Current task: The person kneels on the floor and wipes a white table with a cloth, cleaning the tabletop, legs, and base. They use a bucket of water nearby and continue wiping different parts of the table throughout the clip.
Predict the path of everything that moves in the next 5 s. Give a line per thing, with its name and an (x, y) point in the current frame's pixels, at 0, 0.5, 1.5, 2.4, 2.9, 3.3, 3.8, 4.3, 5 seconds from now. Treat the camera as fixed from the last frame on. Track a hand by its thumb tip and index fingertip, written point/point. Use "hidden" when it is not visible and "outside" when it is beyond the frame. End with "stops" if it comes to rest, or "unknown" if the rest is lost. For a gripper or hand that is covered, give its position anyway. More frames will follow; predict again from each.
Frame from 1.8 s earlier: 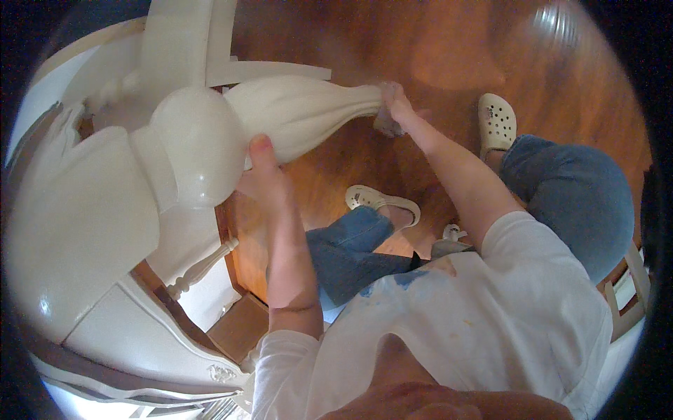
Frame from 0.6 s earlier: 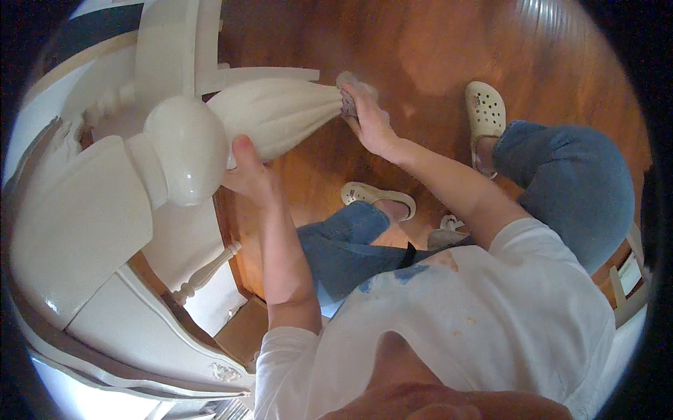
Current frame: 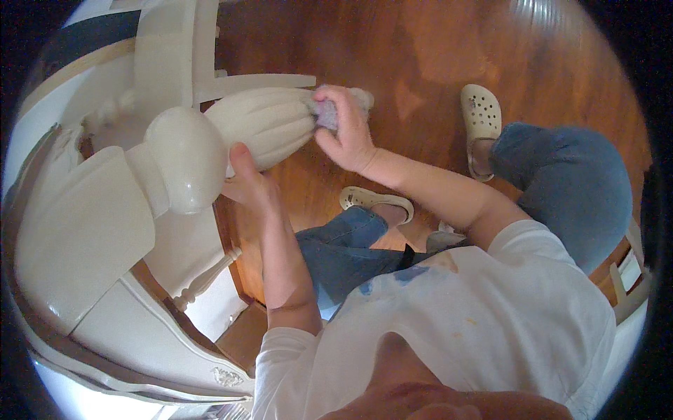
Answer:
light purple cloth: (328, 113) (367, 103) (396, 113) (342, 127) (356, 120) (373, 127) (336, 133) (311, 141) (384, 121)
left hand: (233, 141)/(195, 151) (236, 141)/(205, 150) (237, 142)/(203, 157) (252, 122)/(195, 134) (237, 139)/(200, 151) (242, 133)/(194, 145) (252, 120)/(199, 122) (241, 131)/(200, 138) (244, 136)/(195, 147)
right hand: (321, 127)/(317, 97) (359, 107)/(350, 88) (374, 112)/(370, 91) (338, 128)/(339, 102) (355, 131)/(348, 107) (369, 121)/(368, 103) (327, 127)/(330, 103) (302, 145)/(297, 127) (373, 112)/(376, 100)

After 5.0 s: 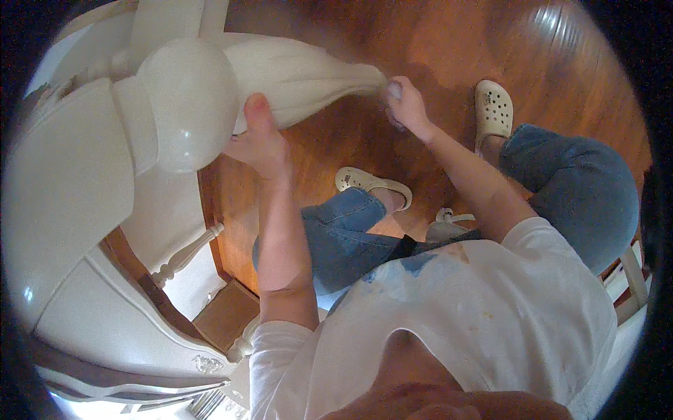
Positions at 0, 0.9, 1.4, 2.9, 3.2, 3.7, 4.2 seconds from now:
light purple cloth: (394, 103) (336, 95) (321, 110) (368, 101) (395, 101) (380, 92) (354, 101)
left hand: (253, 91)/(192, 103) (263, 72)/(200, 78) (264, 72)/(208, 70) (246, 88)/(195, 101) (244, 96)/(192, 110) (251, 86)/(196, 95) (262, 73)/(197, 80)
right hand: (384, 92)/(388, 81) (318, 81)/(317, 64) (302, 109)/(290, 88) (362, 95)/(361, 78) (389, 92)/(387, 80) (375, 86)/(375, 76) (336, 79)/(338, 67)

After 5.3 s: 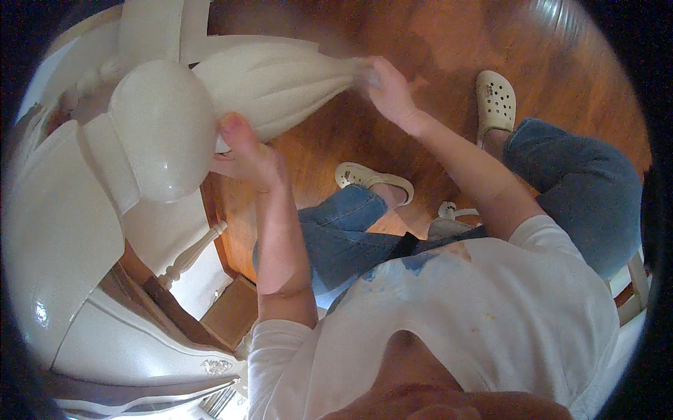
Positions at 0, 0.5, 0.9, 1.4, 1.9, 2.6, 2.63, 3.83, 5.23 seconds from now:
light purple cloth: (369, 80) (408, 82) (390, 103) (361, 108) (336, 118) (342, 93) (341, 94) (360, 96) (364, 86)
left hand: (225, 110)/(186, 125) (223, 115)/(187, 127) (237, 95)/(183, 112) (251, 80)/(184, 86) (263, 75)/(185, 85) (252, 80)/(195, 78) (253, 79)/(196, 77) (252, 80)/(196, 73) (242, 89)/(194, 85)
right hand: (369, 83)/(365, 65) (383, 81)/(382, 71) (375, 87)/(381, 78) (352, 93)/(351, 83) (316, 111)/(330, 86) (332, 95)/(332, 77) (332, 95)/(332, 78) (343, 89)/(343, 73) (355, 85)/(354, 72)

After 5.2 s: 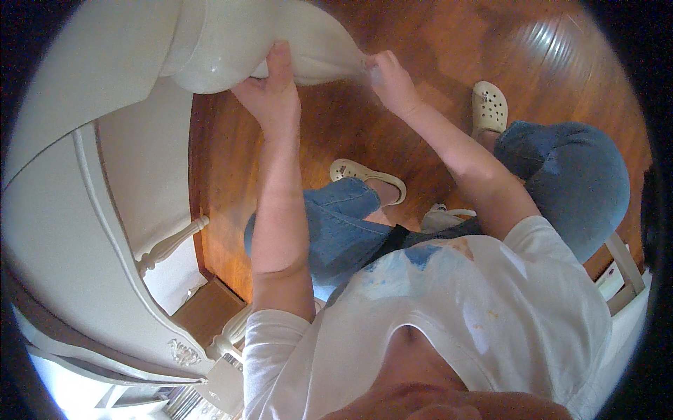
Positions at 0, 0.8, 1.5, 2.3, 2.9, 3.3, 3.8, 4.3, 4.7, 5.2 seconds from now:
light purple cloth: (373, 78) (392, 100) (389, 106) (387, 93) (379, 92) (394, 89) (367, 80) (373, 83) (385, 91) (353, 81)
left hand: (282, 39)/(234, 32) (272, 46)/(230, 48) (273, 52)/(216, 51) (269, 52)/(225, 51) (275, 44)/(223, 44) (274, 51)/(219, 48) (276, 45)/(221, 43) (262, 59)/(215, 60) (263, 62)/(213, 63) (282, 42)/(235, 32)
right hand: (365, 76)/(366, 64) (386, 86)/(390, 80) (382, 91)/(384, 85) (386, 91)/(383, 81) (378, 88)/(374, 77) (390, 81)/(385, 71) (363, 70)/(364, 61) (376, 80)/(376, 71) (379, 76)/(379, 64) (350, 67)/(354, 33)

